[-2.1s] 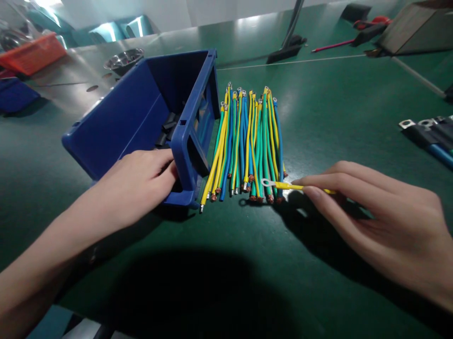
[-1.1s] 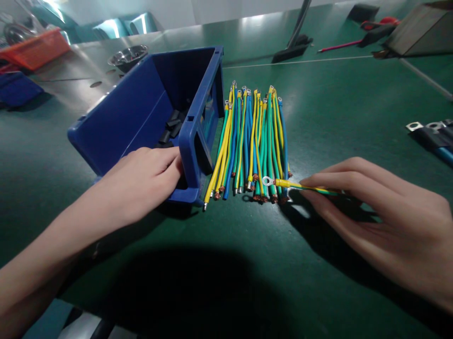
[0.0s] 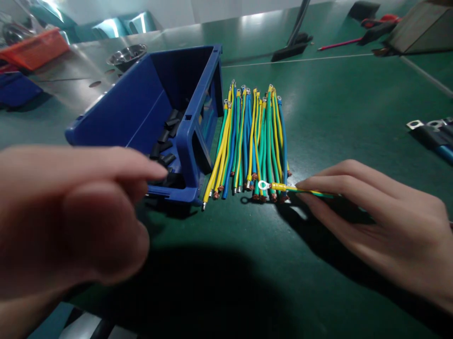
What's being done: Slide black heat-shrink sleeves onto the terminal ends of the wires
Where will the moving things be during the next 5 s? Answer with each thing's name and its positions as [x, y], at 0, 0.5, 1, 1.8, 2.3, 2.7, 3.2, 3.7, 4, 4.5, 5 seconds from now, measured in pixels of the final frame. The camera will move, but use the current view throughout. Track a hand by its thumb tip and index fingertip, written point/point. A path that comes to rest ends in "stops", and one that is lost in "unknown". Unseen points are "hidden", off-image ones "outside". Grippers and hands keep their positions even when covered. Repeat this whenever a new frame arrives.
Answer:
yellow-green wire with ring terminal: [298, 189] [302, 184] [311, 179] [313, 188] [308, 183] [305, 185] [303, 190] [296, 193] [295, 195] [299, 204] [298, 202]
black heat-shrink sleeve: hidden hidden hidden [258, 191] [257, 192] [256, 192] [259, 195] [262, 199] [263, 200] [271, 208] [272, 203]
right hand: [305, 197]/[298, 193] [309, 195]/[303, 190] [317, 190]/[315, 186] [318, 198]/[314, 189] [321, 186]/[309, 182] [319, 189]/[308, 185] [319, 189]/[307, 188] [309, 194]/[298, 195] [305, 198]/[299, 203] [305, 205]/[308, 214] [313, 204]/[301, 209]

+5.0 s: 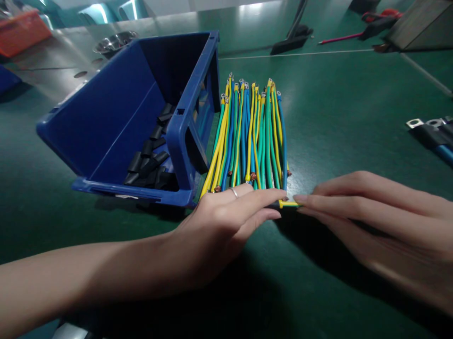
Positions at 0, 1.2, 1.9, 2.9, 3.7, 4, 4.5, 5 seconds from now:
yellow-green wire with ring terminal: [299, 204] [309, 191] [308, 197] [308, 196] [308, 200] [309, 200] [308, 203] [305, 206]
black heat-shrink sleeve: [273, 205] [279, 190] [282, 195] [286, 197] [287, 198] [288, 198] [286, 201] [284, 204]
left hand: [272, 213]/[294, 202] [255, 198]/[262, 182] [254, 200]/[266, 188] [263, 207]/[270, 194] [260, 202]/[273, 197] [260, 199]/[272, 192] [261, 198]/[263, 210] [261, 203]/[263, 220]
right hand: [316, 207]/[303, 212] [318, 192]/[312, 192] [319, 195]/[310, 199] [318, 197]/[310, 195] [314, 199]/[308, 198] [316, 202]/[311, 199] [311, 208]/[307, 204] [315, 209]/[307, 206]

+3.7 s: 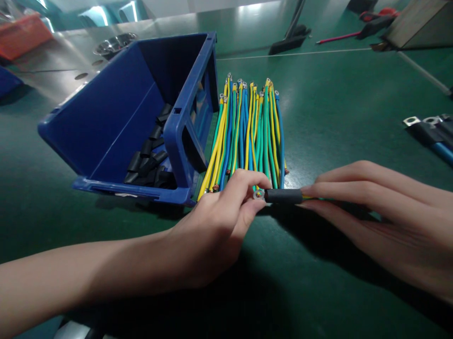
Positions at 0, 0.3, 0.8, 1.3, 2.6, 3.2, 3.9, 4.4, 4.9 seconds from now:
yellow-green wire with ring terminal: [304, 197] [305, 197] [303, 200] [301, 203] stops
black heat-shrink sleeve: [283, 196] [285, 196] [283, 198] [281, 201] [281, 202] [281, 201] [281, 207] stops
left hand: [258, 200]/[270, 195] [257, 197]/[269, 190] [258, 196]/[260, 208] [258, 201]/[260, 217] [262, 197]/[258, 228] [262, 196]/[255, 226] [261, 199]/[252, 233] [263, 208]/[254, 235] [265, 205]/[256, 235]
right hand: [309, 196]/[304, 195] [312, 198]/[307, 197] [307, 205]/[303, 201] [310, 206]/[303, 203] [308, 207]/[302, 200] [309, 205]/[302, 200] [317, 207]/[303, 213] [307, 205]/[301, 206] [311, 208]/[304, 207]

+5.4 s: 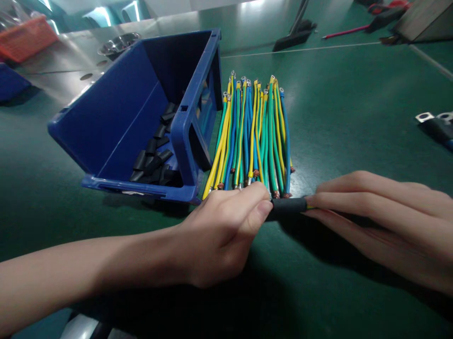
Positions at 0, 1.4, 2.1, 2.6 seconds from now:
left hand: [270, 206]/[263, 234] [270, 198]/[260, 229] [271, 196]/[258, 229] [274, 196]/[259, 232]

